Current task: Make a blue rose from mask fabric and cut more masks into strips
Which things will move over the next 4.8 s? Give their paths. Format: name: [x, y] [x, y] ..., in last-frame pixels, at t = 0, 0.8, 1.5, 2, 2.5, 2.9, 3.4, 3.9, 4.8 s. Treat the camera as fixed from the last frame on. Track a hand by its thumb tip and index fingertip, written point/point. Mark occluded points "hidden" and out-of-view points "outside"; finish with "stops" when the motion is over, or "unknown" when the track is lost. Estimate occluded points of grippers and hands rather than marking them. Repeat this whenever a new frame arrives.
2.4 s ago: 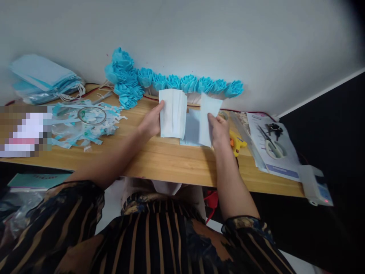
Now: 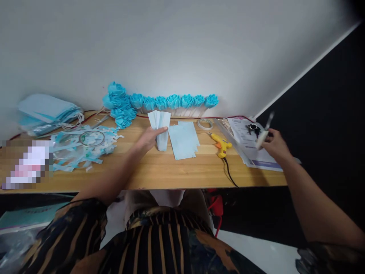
white-handled scissors: [264, 133] [218, 129] [184, 127] [180, 132] [179, 133] [179, 133] [178, 133] [178, 133] [179, 142]
pleated pale blue mask fabric: [161, 129] [161, 126] [165, 128] [153, 121] [158, 124] [158, 123] [157, 123] [158, 123] [164, 130]
left hand: [168, 127]/[165, 126] [172, 129]/[168, 127] [173, 133]/[164, 137] [163, 121]/[157, 125] [168, 126]/[161, 130] [168, 126]/[160, 131] [167, 126]/[160, 131] [167, 126]/[160, 131] [172, 131]/[168, 130]

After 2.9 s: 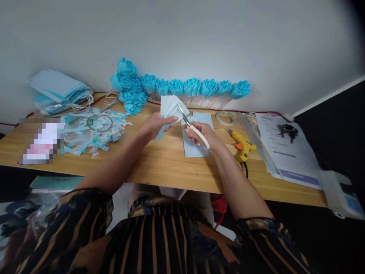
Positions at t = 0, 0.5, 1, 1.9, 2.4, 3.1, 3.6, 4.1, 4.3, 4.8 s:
white-handled scissors: [194, 129] [194, 128] [194, 128] [193, 139] stops
pleated pale blue mask fabric: [170, 113] [170, 113] [170, 114] [177, 122] [181, 123] [175, 131] [171, 137] [171, 140] [170, 140] [163, 151]
left hand: [181, 118]/[172, 122] [181, 118]/[171, 122] [181, 118]/[172, 122] [186, 125]/[181, 122] unknown
right hand: [182, 131]/[183, 130] [182, 132]/[182, 130] [182, 131]/[182, 131] [187, 122]/[189, 125] [188, 122]/[194, 129] [183, 130]/[190, 134] [183, 130]/[187, 133] [183, 131]/[187, 134] [184, 131]/[188, 135] [176, 141]/[182, 144]

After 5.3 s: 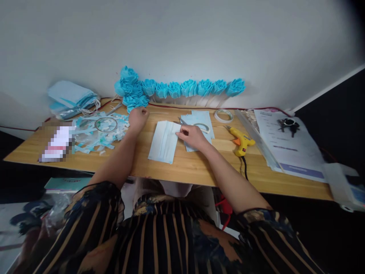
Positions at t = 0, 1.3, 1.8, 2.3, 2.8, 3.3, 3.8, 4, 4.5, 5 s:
white-handled scissors: [196, 126] [196, 122] [223, 103] [210, 116] [208, 126] hidden hidden hidden [210, 132] [209, 130]
pleated pale blue mask fabric: [196, 132] [196, 132] [196, 132] [196, 132] [197, 131] [193, 123] [193, 118] [192, 118] [189, 122] [191, 105]
left hand: [147, 113]/[147, 114] [168, 139]/[168, 132] [193, 148]/[191, 147] [193, 148]/[192, 147] [185, 126]/[182, 128] [189, 138]/[188, 141] [191, 117]/[190, 117] [190, 120]/[185, 119] [186, 119]/[180, 125] [172, 102]/[177, 106]
right hand: [177, 134]/[184, 137] [196, 124]/[197, 117] [221, 99]/[216, 102] [209, 117]/[209, 113] [208, 122]/[208, 124] [196, 112]/[194, 121] [196, 117]/[193, 116] [201, 110]/[197, 114] [207, 106]/[203, 100] [209, 105]/[205, 107]

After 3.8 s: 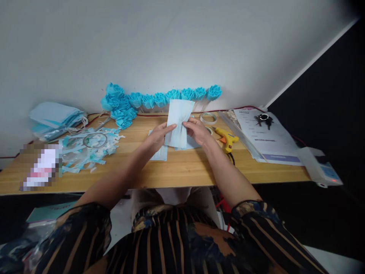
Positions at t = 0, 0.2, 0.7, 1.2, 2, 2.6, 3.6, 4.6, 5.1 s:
white-handled scissors: hidden hidden [196, 135] [196, 132] [196, 130] [203, 109] [185, 122] [180, 128] [179, 131]
pleated pale blue mask fabric: [179, 123] [179, 124] [176, 128] [175, 113] [153, 116] [163, 120] [170, 128] [152, 116] [159, 121]
left hand: [177, 123]/[177, 123] [177, 126]/[173, 125] [173, 125]/[169, 132] [157, 112]/[163, 115] [160, 117]/[158, 117] [167, 122]/[165, 121] [175, 132]/[172, 132] [159, 116]/[154, 120] [165, 125]/[162, 124]
right hand: [182, 123]/[179, 121] [186, 116]/[183, 119] [189, 111]/[186, 107] [192, 111]/[189, 112] [197, 124]/[198, 122] [202, 108]/[197, 108] [176, 122]/[178, 117] [171, 131]/[174, 129] [170, 134]/[172, 134]

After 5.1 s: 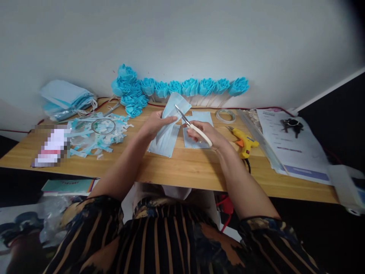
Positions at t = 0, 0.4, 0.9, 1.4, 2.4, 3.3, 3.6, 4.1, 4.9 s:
white-handled scissors: [194, 128] [194, 126] [194, 127] [194, 126] [198, 130] [213, 131] stops
pleated pale blue mask fabric: [172, 113] [172, 112] [172, 112] [172, 113] [165, 108] [177, 127] [178, 130] [182, 136] [184, 141]
left hand: [179, 119]/[174, 118] [178, 118]/[172, 119] [178, 119]/[172, 119] [177, 119]/[173, 119] [172, 109]/[168, 112] [180, 113]/[177, 114] [181, 116]/[177, 116] [179, 113]/[178, 104] [183, 124]/[178, 124]
right hand: [184, 131]/[184, 130] [185, 129]/[183, 128] [184, 130]/[182, 129] [185, 132]/[183, 129] [195, 135]/[194, 121] [182, 126]/[190, 134] [182, 126]/[188, 134] [182, 127]/[185, 133] [184, 127]/[185, 134]

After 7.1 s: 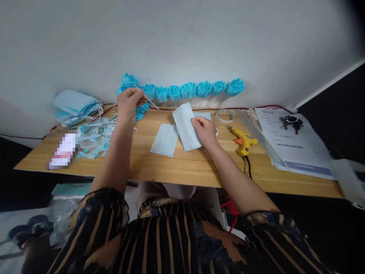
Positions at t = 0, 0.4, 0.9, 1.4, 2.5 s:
white-handled scissors: [215, 131] hidden hidden hidden [200, 132]
pleated pale blue mask fabric: [188, 126] [193, 122] [193, 122] [192, 120] [165, 138]
left hand: [144, 89]/[143, 94] [161, 113]/[162, 113] [158, 117]/[161, 114] [177, 111]/[179, 110] [159, 132]/[158, 120]
right hand: [192, 119]/[192, 126] [199, 114]/[197, 120] [199, 114]/[197, 120] [200, 112]/[197, 119] [197, 134]/[198, 124]

